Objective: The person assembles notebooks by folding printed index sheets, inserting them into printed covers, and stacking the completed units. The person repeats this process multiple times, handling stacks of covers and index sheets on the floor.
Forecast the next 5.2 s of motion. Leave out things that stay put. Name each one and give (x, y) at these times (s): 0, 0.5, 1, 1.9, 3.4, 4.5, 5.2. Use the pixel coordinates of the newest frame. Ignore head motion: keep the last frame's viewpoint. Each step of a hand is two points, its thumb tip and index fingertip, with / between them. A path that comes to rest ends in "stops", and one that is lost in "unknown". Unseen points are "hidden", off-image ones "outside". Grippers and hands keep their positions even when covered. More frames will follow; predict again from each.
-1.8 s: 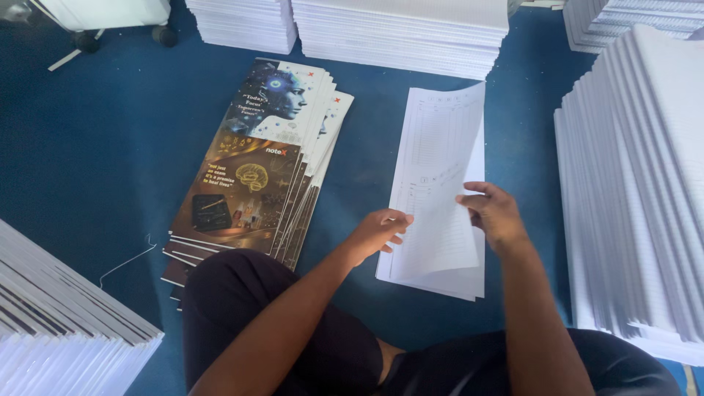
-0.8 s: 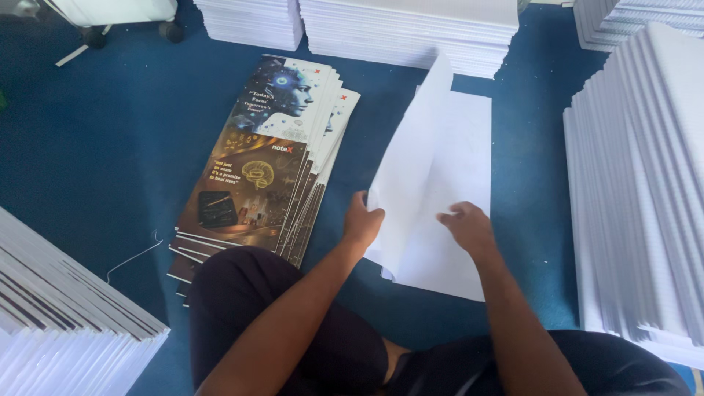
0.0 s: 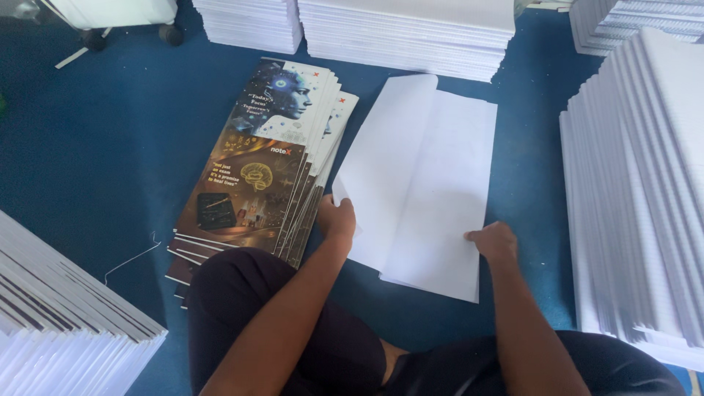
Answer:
folded white index sheet: (416, 187) (426, 187) (436, 190) (442, 188) stops
folded bundle of ruled pages: (684, 116) (684, 116) (684, 116) (684, 116) outside outside outside
left hand: (344, 201)/(341, 198) (343, 208)/(335, 199) (354, 211)/(350, 217) (377, 203)/(371, 191) (394, 210)/(393, 200) (387, 209)/(386, 202) (370, 224)/(346, 205)
right hand: (465, 236)/(481, 238) (502, 228)/(510, 237) (519, 237)/(524, 240) (520, 200)/(536, 192) outside outside outside

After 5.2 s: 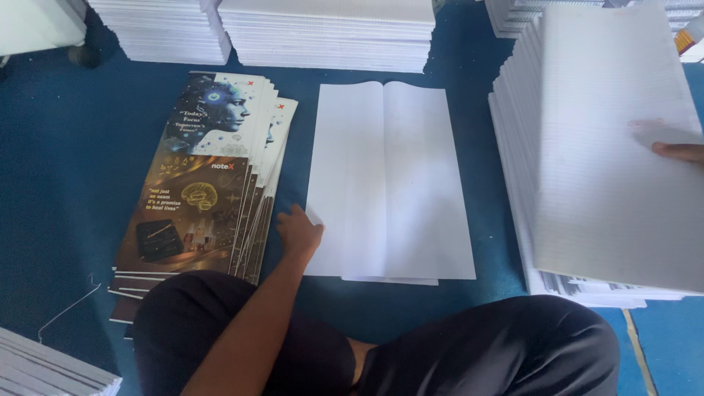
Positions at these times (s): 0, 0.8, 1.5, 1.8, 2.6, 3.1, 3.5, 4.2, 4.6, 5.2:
folded white index sheet: (387, 179) (378, 182) (348, 168) (351, 169) (389, 190) (384, 189) (386, 183) (378, 182) stops
folded bundle of ruled pages: (618, 148) (511, 136) (410, 172) (405, 174) (437, 129) hidden hidden hidden hidden hidden
left hand: (321, 227)/(294, 212) (313, 196)/(312, 186) (321, 189)/(324, 178) (327, 191)/(331, 180) (346, 221)/(344, 210) (341, 212)/(328, 203) (335, 208)/(343, 205) (330, 180)/(344, 181) stops
right hand: (632, 160)/(633, 173) (537, 134)/(539, 115) (429, 173)/(432, 160) (424, 176)/(428, 164) (425, 191)/(427, 184) (419, 188)/(418, 179) (415, 183)/(411, 173) (406, 180)/(404, 172) stops

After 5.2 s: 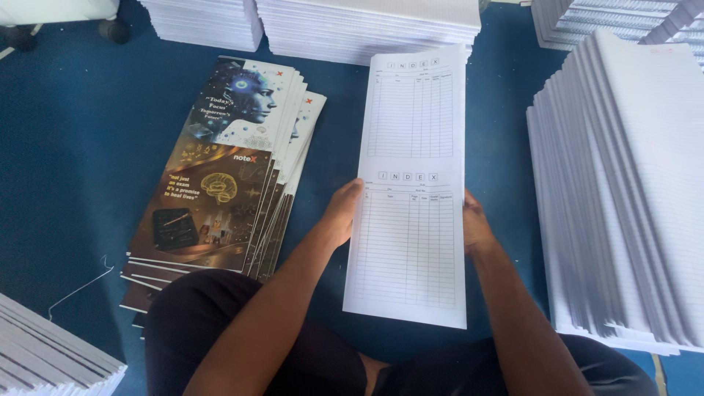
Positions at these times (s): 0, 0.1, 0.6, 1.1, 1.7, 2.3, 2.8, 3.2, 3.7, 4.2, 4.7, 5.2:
left hand: (360, 180)/(375, 182) (360, 180)/(374, 182) (359, 181)/(373, 184) (361, 180)/(376, 187) (370, 181)/(379, 189) (376, 183)/(380, 187) (381, 176)/(383, 176) (385, 175)/(388, 173) (395, 181)/(399, 174) (386, 187)/(388, 185) (381, 201)/(386, 204) (379, 216)/(381, 218)
right hand: (439, 192)/(436, 182) (437, 193)/(435, 182) (437, 194)/(434, 184) (437, 191)/(431, 186) (437, 190)/(433, 182) (433, 196)/(431, 188) (434, 204)/(422, 190) (454, 190)/(425, 186) (503, 176)/(446, 191) (441, 190)/(439, 185) (442, 188)/(444, 176) (441, 182)/(442, 176)

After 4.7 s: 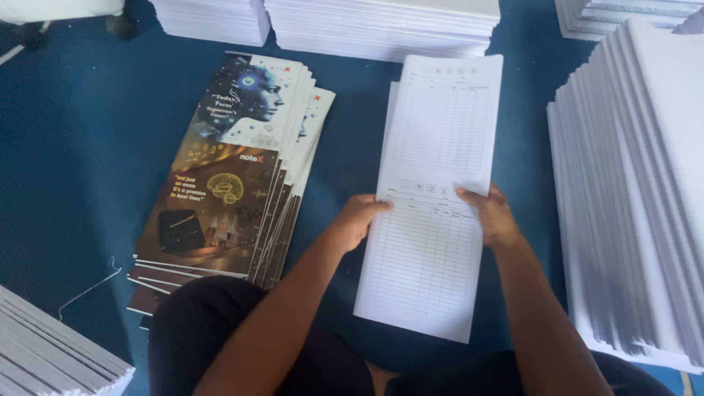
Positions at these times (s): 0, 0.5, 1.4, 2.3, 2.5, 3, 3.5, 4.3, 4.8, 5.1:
folded white index sheet: (430, 198) (427, 197) (424, 205) (424, 211) (421, 213) (421, 212) (421, 213) (424, 214) (434, 210) (457, 202)
printed noteX notebook cover: (225, 153) (225, 153) (225, 153) (225, 153) (225, 153) (216, 153) (246, 155) (324, 158) (359, 172) (363, 171)
left hand: (391, 203)/(396, 206) (389, 217)/(391, 219) (389, 222)/(391, 223) (363, 223)/(359, 226) (324, 203)/(314, 198) (282, 206)/(239, 176) (293, 198)/(281, 186) (362, 202)/(356, 198) (384, 214)/(380, 208) (387, 212)/(385, 207)
right hand: (456, 189)/(458, 176) (455, 182)/(455, 176) (443, 211)/(446, 208) (445, 218)/(448, 210) (444, 221)/(446, 213) (446, 223)/(447, 214) (444, 223)/(446, 214) (446, 224)/(449, 216) (456, 218)/(459, 205) (481, 208)/(488, 196)

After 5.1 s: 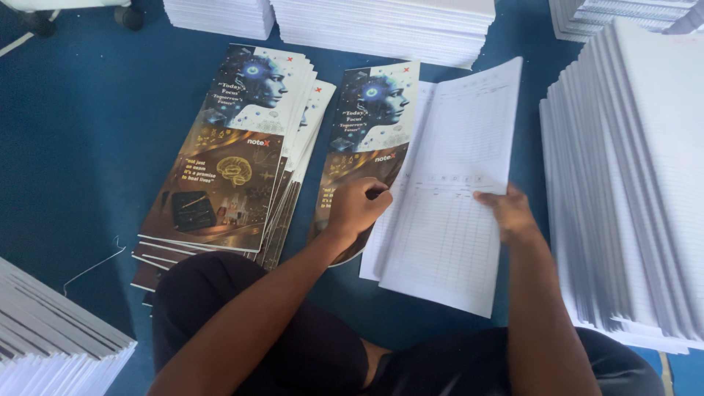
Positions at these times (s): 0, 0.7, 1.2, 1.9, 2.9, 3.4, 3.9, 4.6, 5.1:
folded white index sheet: (453, 189) (498, 162) (469, 175) (460, 213) (476, 161) hidden hidden hidden hidden
printed noteX notebook cover: (365, 157) (362, 166) (379, 160) (419, 175) (412, 173) (417, 167) (419, 162) stops
left hand: (388, 195)/(386, 190) (393, 199)/(390, 199) (409, 202)/(407, 199) (434, 224)/(436, 221) (363, 170)/(367, 159) (364, 163)/(374, 153) stops
right hand: (475, 195)/(482, 184) (519, 173)/(525, 154) (488, 183)/(495, 169) (459, 191)/(460, 177) (455, 183)/(454, 168) stops

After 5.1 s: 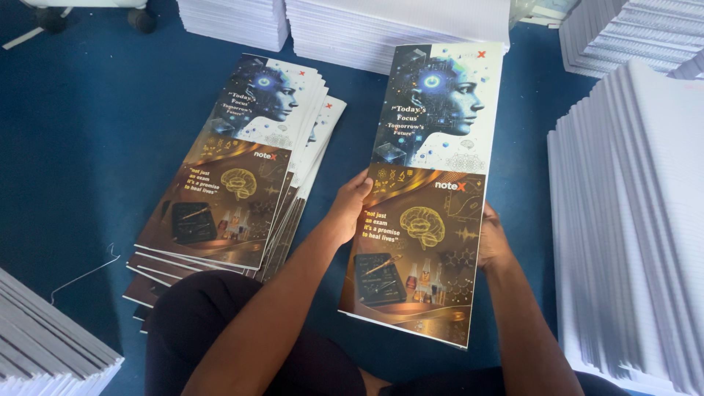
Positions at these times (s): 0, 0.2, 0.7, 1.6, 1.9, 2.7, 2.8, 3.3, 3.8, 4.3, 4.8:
printed noteX notebook cover: (426, 180) (426, 180) (427, 178) (427, 179) (424, 182) (418, 193) (416, 194) (412, 200) stops
left hand: (370, 178)/(380, 167) (370, 178)/(379, 166) (373, 178)/(380, 165) (382, 181)/(387, 172) (383, 185)/(390, 178) (385, 193)/(384, 189) (383, 195)/(385, 192) (380, 201)/(381, 197) (381, 207)/(382, 205) (386, 216)/(387, 196) (384, 228)/(379, 209)
right hand: (459, 209)/(458, 195) (459, 209)/(458, 195) (463, 204)/(460, 197) (463, 209)/(466, 200) (458, 216)/(468, 205) (455, 219)/(455, 202) (455, 219)/(453, 205) (444, 218)/(448, 203) (429, 229)/(430, 230) (437, 224)/(438, 220) (433, 227)/(434, 227)

